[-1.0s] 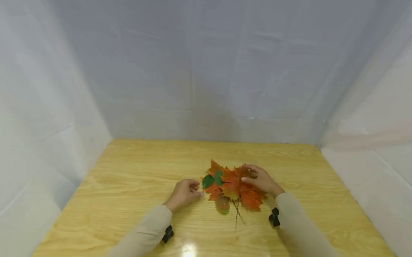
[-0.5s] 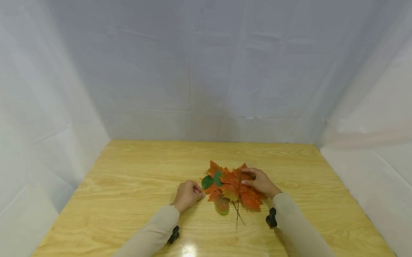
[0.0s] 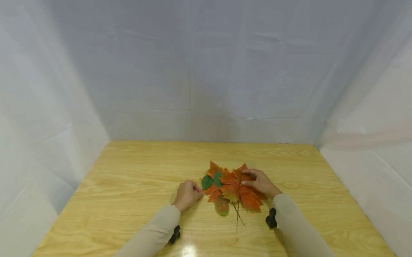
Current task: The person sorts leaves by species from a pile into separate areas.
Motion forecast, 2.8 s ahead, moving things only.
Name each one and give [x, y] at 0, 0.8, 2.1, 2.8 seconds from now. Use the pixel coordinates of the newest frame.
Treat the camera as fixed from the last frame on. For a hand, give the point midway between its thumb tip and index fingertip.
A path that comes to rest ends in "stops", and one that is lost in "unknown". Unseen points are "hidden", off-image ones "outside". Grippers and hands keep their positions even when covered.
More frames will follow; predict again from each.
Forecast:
broad dark green leaf: [207, 182] [199, 180] [145, 180] [146, 180]
left hand: [197, 192] [186, 189] [137, 191] [137, 191]

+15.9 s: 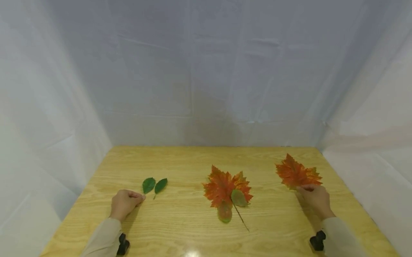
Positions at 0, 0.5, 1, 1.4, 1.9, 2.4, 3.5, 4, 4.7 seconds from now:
reddish-green oval leaf: [225, 212] [225, 212] [225, 212] [225, 212] [225, 212] [225, 212] [225, 214] [211, 207] [177, 207]
left hand: [140, 196] [140, 196] [140, 196] [140, 196] [140, 196] [188, 190] [217, 203] [203, 195] [173, 196]
right hand: [290, 187] [240, 185] [233, 191] stops

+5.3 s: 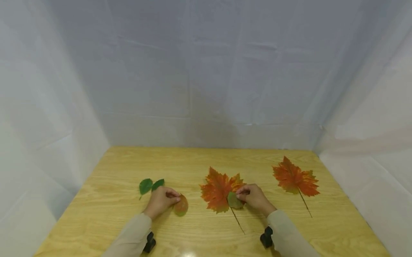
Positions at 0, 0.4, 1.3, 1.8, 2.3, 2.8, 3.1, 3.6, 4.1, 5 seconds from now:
olive green oval leaf: [235, 200] [235, 201] [199, 203] stops
right hand: [231, 193] [231, 193] [199, 196] [197, 198] [197, 198] [200, 192] [218, 191] [226, 209] stops

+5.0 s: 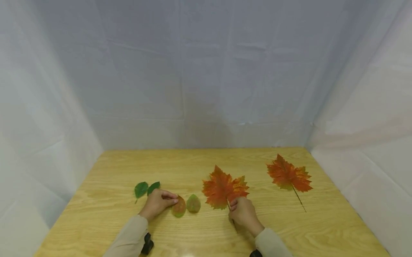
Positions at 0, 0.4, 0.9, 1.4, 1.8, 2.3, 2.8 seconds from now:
orange maple leaf: [225, 188] [222, 189] [240, 175] [248, 172] stops
right hand: [225, 208] [226, 206] [238, 194] [246, 188] stops

